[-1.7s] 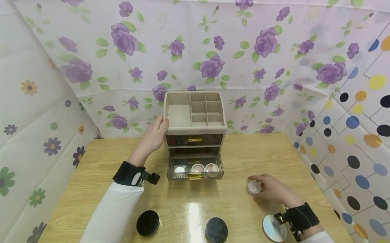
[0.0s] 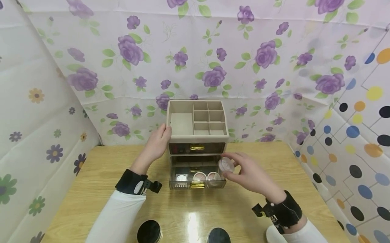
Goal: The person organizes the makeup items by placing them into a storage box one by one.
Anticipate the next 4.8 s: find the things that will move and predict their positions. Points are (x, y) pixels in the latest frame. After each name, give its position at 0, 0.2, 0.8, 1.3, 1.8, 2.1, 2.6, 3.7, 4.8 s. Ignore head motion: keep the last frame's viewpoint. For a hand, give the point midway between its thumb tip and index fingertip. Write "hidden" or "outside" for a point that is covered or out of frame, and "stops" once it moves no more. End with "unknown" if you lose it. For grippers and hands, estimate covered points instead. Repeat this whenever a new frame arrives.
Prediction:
small clear cosmetic jar: (226, 165) (220, 165) (209, 167) (196, 168) (187, 168) (183, 167) (180, 167) (182, 164) (182, 164)
right hand: (219, 163) (213, 164) (202, 166) (189, 167) (181, 165) (179, 165) (176, 163) (197, 168) (198, 190)

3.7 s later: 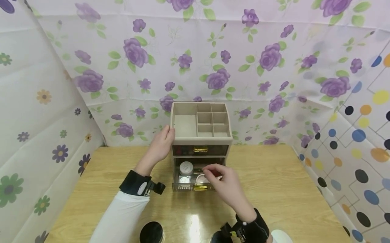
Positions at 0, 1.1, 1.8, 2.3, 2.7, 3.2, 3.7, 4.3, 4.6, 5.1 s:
translucent drawer with small cosmetics: (199, 177) (199, 177) (202, 172) (200, 168) (199, 164) stops
right hand: (200, 170) (201, 193) (201, 185) (199, 174) (199, 168) (198, 162) (195, 168) (197, 173) stops

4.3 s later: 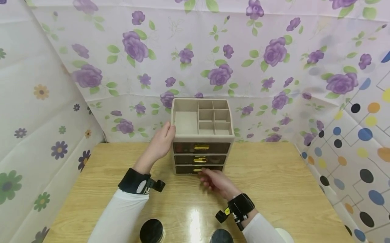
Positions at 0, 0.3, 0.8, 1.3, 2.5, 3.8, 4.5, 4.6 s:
translucent drawer with gold handle: (198, 170) (198, 170) (198, 172) (200, 178) (201, 187) stops
round white shiny compact: (285, 236) (285, 236) (285, 236) (285, 236) (285, 236) (285, 236) (276, 238) (276, 237)
right hand: (198, 170) (198, 169) (198, 172) (199, 183) (201, 199) (257, 212) (264, 232) (265, 233)

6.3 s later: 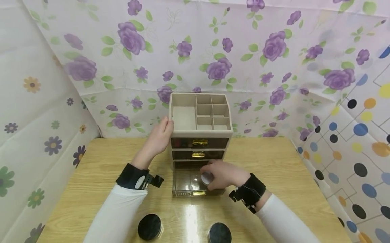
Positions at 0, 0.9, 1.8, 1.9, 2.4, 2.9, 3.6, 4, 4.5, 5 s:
right hand: (202, 178) (204, 179) (203, 181) (201, 180) (199, 179) (199, 178) (199, 177) (205, 179) (216, 197) (215, 223)

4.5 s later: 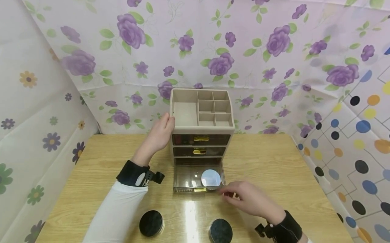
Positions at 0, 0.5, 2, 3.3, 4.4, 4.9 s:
round jar with black lid: (221, 231) (221, 231) (221, 231) (222, 230) (220, 211) (211, 186)
right hand: (217, 194) (217, 220) (211, 230) (212, 228) (213, 209) (203, 184)

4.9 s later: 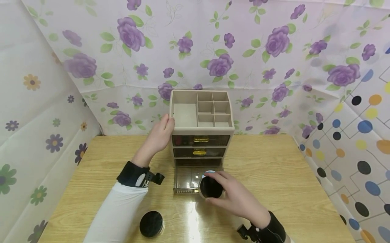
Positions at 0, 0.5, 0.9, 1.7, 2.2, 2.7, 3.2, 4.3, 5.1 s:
round jar with black lid: (211, 187) (201, 177) (193, 175) (186, 177) (185, 177) (185, 179) stops
right hand: (203, 185) (192, 173) (185, 171) (179, 173) (177, 174) (178, 175) (178, 175) (179, 174) (172, 184)

